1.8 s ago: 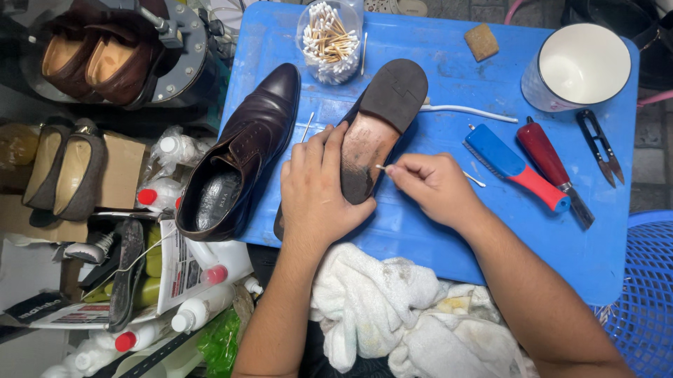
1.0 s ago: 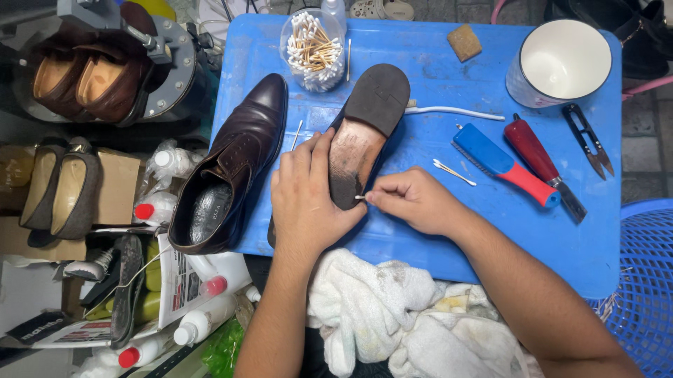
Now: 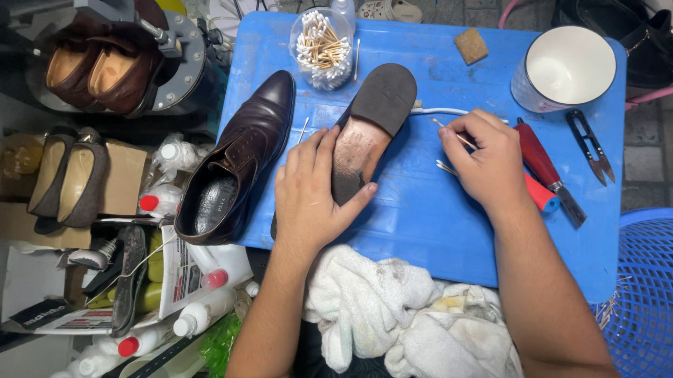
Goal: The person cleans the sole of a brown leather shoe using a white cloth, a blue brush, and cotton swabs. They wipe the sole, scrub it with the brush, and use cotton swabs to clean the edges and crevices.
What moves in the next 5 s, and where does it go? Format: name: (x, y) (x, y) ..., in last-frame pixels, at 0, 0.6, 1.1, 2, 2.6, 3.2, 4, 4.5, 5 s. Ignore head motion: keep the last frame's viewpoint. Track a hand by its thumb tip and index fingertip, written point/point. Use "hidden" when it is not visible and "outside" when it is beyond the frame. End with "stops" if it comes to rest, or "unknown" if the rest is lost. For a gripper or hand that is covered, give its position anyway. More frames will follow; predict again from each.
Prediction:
brown leather shoe with worn tan sole: (360, 147) (366, 155) (371, 155) (368, 154) (367, 154) (368, 153) (369, 153) (367, 154) (379, 163)
cotton swab with soiled tip: (454, 133) (465, 116) hidden hidden hidden hidden hidden hidden (447, 138)
left hand: (376, 187)/(333, 127) (376, 143)/(339, 140) (361, 146)/(352, 132) (373, 178)/(344, 140) (362, 160)/(345, 142) (375, 169)/(342, 148) (355, 140)/(355, 131) (346, 187)/(346, 144) (375, 218)/(358, 151)
right hand: (444, 131)/(450, 133) (457, 119)/(460, 94) (411, 152)/(427, 99) (408, 149)/(430, 91) (407, 151)/(429, 92) (411, 149)/(431, 94) (410, 149)/(432, 95) (406, 150)/(429, 96) (487, 171)/(499, 154)

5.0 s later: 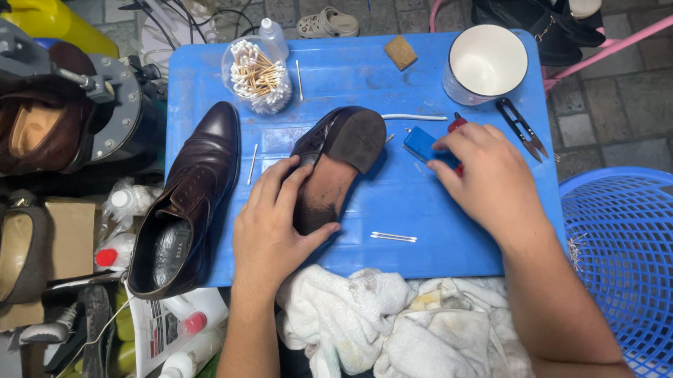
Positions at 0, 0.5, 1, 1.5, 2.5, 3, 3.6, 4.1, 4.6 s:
blue brush with red handle: (437, 153) (437, 153) (437, 153) (437, 153) (464, 167) (525, 66) (506, 73) (435, 142) (408, 156)
cotton swab with soiled tip: (387, 140) (387, 140) (376, 165) (395, 157) (426, 143) stops
cotton swab: (394, 235) (394, 244) hidden hidden (496, 130) stops
cotton swab: (392, 238) (392, 247) hidden hidden (503, 152) stops
right hand: (433, 169)/(441, 151) (407, 250)/(409, 243) (391, 171)/(394, 164) (389, 153)/(387, 151) (468, 184)/(466, 160) (527, 79)/(529, 63) (506, 88)/(513, 69) (419, 158)/(432, 119) (395, 166)/(404, 128)

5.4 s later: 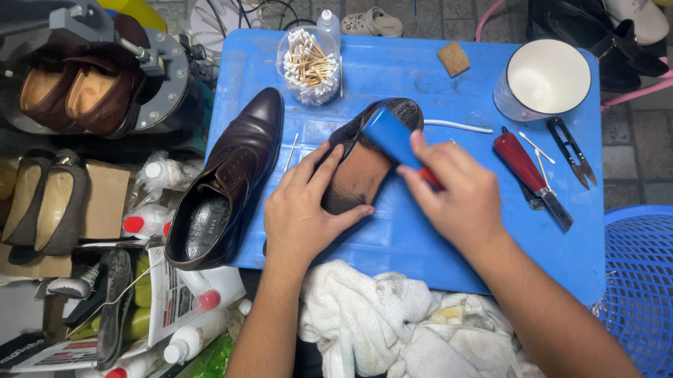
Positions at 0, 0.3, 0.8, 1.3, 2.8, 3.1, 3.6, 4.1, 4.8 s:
blue brush with red handle: (414, 158) (417, 155) (448, 152) (445, 161) (411, 156) (408, 155) (437, 136) (424, 165) (449, 137)
right hand: (405, 173)/(417, 141) (407, 171)/(417, 136) (424, 173)/(441, 138) (433, 177)/(440, 138) (400, 172)/(410, 139) (400, 173)/(409, 138) (410, 154)/(426, 122) (412, 169)/(428, 135) (423, 148)/(443, 119)

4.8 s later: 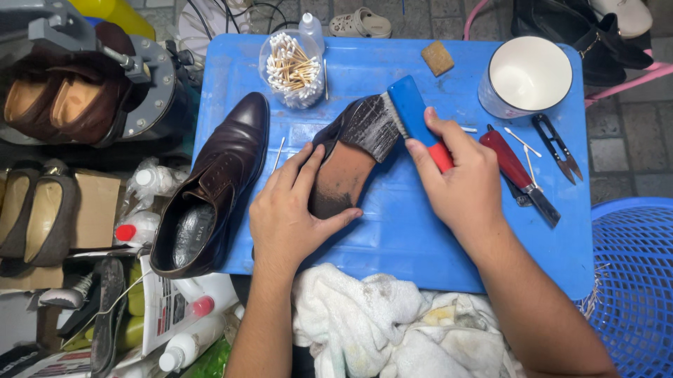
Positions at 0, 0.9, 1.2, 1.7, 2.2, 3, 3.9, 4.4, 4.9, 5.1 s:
blue brush with red handle: (430, 139) (414, 130) (418, 131) (393, 151) (390, 173) (422, 139) (399, 150) (417, 133) (383, 180) (402, 165)
right hand: (407, 150)/(424, 122) (392, 146)/(404, 109) (393, 148)/(406, 112) (386, 155)/(396, 121) (384, 182)/(391, 149) (400, 151)/(417, 117) (383, 162)/(392, 128) (392, 148)/(405, 113) (377, 186)/(383, 152) (383, 179)/(394, 146)

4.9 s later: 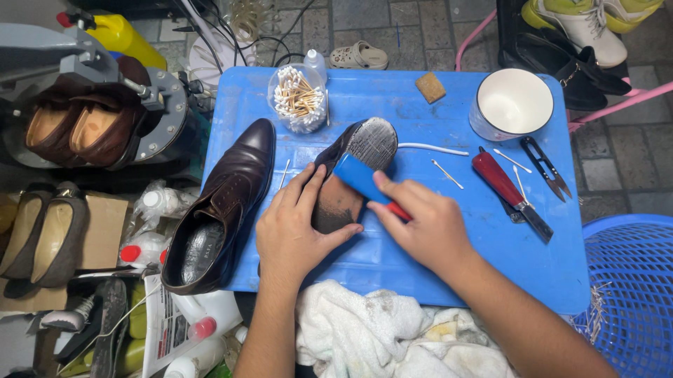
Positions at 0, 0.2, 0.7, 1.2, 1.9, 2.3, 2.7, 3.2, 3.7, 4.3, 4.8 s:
blue brush with red handle: (384, 197) (401, 184) (424, 161) (393, 168) (423, 173) (424, 161) (409, 185) (412, 184) (416, 181) (412, 154) (398, 167)
right hand: (378, 203)/(384, 172) (384, 196)/(394, 167) (400, 172)/(416, 142) (381, 170)/(390, 139) (401, 184)/(417, 154) (408, 165)/(423, 140) (395, 189)/(409, 159) (398, 187)/(411, 158) (400, 183)/(413, 154) (395, 164)/(409, 138) (384, 177)/(393, 148)

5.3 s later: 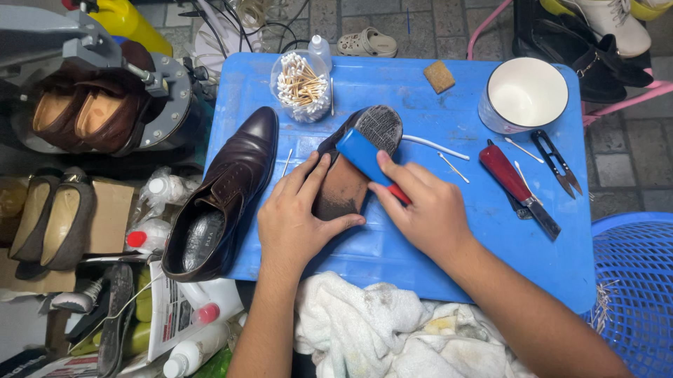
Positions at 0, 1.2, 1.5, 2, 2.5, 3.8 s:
blue brush with red handle: (386, 180) (415, 152) (429, 154) (417, 154) (388, 182) (422, 146)
right hand: (380, 192)/(387, 160) (398, 160)/(414, 133) (408, 158)/(425, 132) (397, 165)/(411, 133) (383, 192)/(387, 159) (398, 160)/(411, 129)

